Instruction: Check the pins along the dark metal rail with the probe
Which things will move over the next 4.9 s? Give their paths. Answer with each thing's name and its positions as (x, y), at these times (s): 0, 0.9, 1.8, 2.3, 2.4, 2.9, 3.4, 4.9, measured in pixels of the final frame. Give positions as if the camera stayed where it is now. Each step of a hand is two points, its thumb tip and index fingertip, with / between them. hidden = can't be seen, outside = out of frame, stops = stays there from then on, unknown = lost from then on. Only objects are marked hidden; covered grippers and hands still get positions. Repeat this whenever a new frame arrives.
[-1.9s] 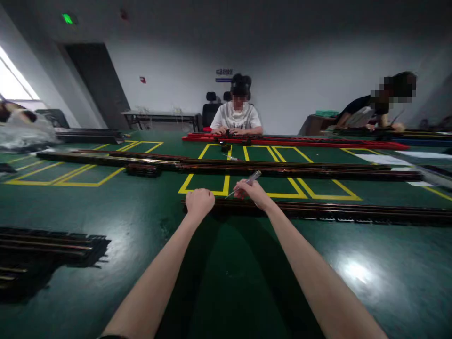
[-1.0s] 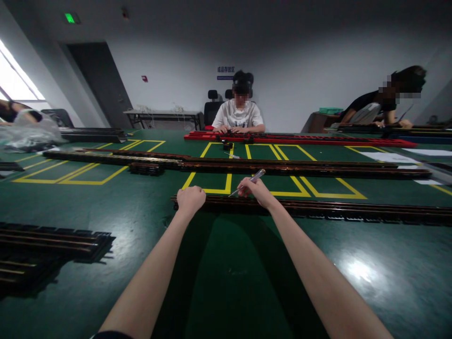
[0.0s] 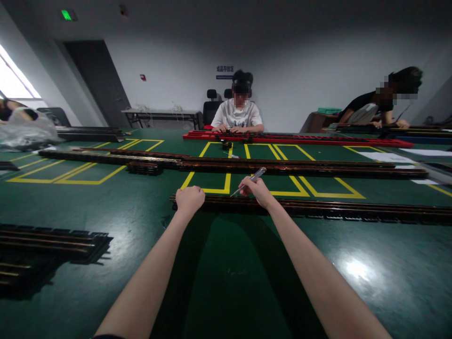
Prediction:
long dark metal rail: (338, 209) (339, 210) (334, 210) (328, 209) (327, 209) (324, 209) (325, 209) (313, 208)
left hand: (200, 189)/(199, 198) (205, 189)/(206, 196) (213, 190)/(213, 199) (207, 190)/(207, 200) (206, 190)/(206, 200) (202, 189)/(203, 200) (211, 188)/(210, 198) (208, 189)/(207, 200)

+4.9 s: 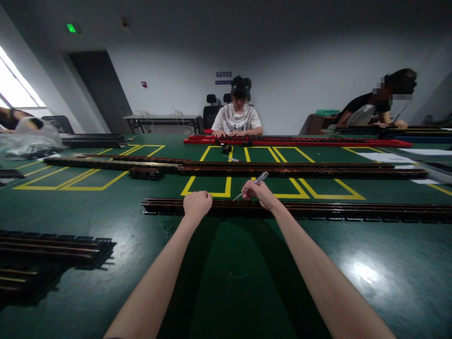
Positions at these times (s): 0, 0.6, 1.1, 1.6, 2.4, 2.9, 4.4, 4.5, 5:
long dark metal rail: (314, 210) (315, 210) (314, 211) (314, 211) (312, 210) (304, 210) (303, 210) (300, 210) (294, 210)
left hand: (209, 193)/(208, 204) (208, 193)/(208, 204) (209, 193)/(208, 204) (213, 193)/(212, 203) (220, 195)/(219, 203) (210, 195)/(211, 206) (208, 195)/(209, 205) (205, 196)/(207, 204) (200, 194)/(201, 202)

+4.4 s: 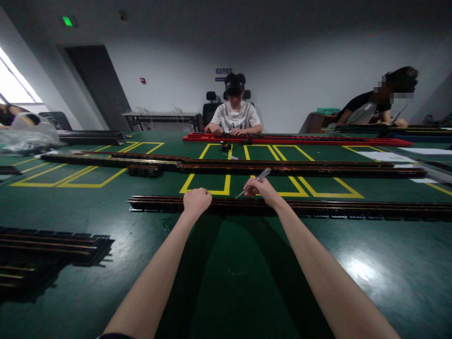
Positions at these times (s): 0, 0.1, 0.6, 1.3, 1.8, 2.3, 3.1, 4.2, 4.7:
long dark metal rail: (302, 208) (299, 208) (293, 208) (293, 208) (294, 208) (294, 208) (283, 207) stops
left hand: (207, 193)/(208, 202) (204, 193)/(206, 202) (199, 192)/(199, 199) (217, 192)/(216, 202) (218, 192)/(216, 202) (218, 192)/(217, 203) (203, 191)/(202, 201) (214, 191)/(213, 202) (214, 191)/(212, 202)
right hand: (246, 183)/(246, 190) (244, 184)/(244, 190) (237, 186)/(236, 191) (245, 184)/(244, 190) (251, 183)/(250, 189) (252, 182)/(252, 188) (238, 186)/(238, 191) (245, 185)/(244, 190) (251, 184)/(251, 190)

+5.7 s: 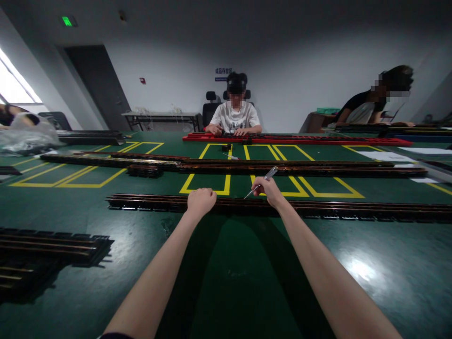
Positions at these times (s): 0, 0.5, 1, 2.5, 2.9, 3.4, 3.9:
long dark metal rail: (283, 207) (272, 208) stops
silver pen-shaped probe: (261, 182) (250, 185) stops
left hand: (214, 191)/(212, 203) (198, 192)/(198, 199) (204, 189)/(203, 199) (217, 192)/(216, 201) stops
right hand: (254, 182)/(255, 189) (241, 186)/(241, 191) stops

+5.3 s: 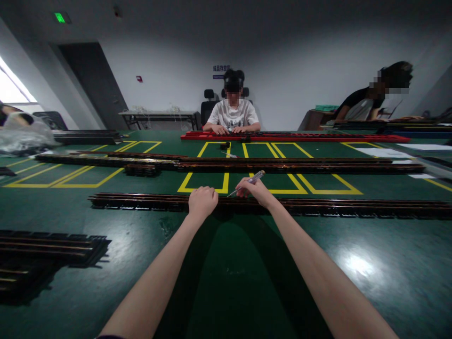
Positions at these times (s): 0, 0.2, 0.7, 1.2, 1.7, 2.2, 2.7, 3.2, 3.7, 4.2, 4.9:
silver pen-shaped probe: (247, 183) (247, 183) (247, 183) (247, 183) (249, 182) (257, 181) (259, 181) (261, 179) (260, 179) (259, 179) (247, 182)
left hand: (215, 190)/(214, 199) (215, 190)/(214, 200) (215, 190)/(214, 200) (215, 190)/(214, 199) (215, 190)/(215, 200) (215, 190)/(214, 201) (215, 190)/(214, 201) (216, 190)/(214, 201) (215, 190)/(214, 201) (215, 190)/(214, 201) (199, 191)/(199, 199)
right hand: (239, 185)/(238, 190) (239, 185)/(238, 190) (238, 185)/(238, 190) (239, 185)/(238, 190) (240, 185)/(240, 190) (249, 182)/(248, 188) (252, 182)/(251, 187) (254, 180)/(254, 186) (252, 180)/(253, 187) (252, 180)/(253, 187) (237, 183)/(240, 188)

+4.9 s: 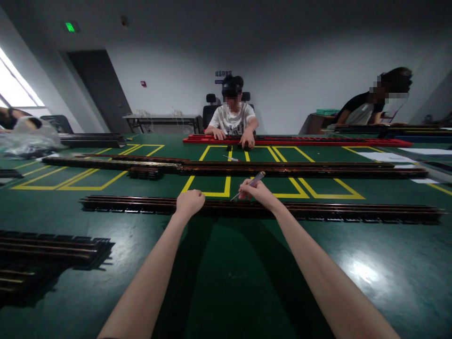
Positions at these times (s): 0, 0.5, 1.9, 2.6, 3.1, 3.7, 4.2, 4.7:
silver pen-shaped probe: (249, 186) (247, 187) (259, 185) stops
left hand: (202, 194)/(201, 203) (208, 191)/(205, 202) (218, 194)/(217, 205) stops
right hand: (239, 187)/(241, 192) (238, 187)/(239, 193) (252, 184)/(252, 191) stops

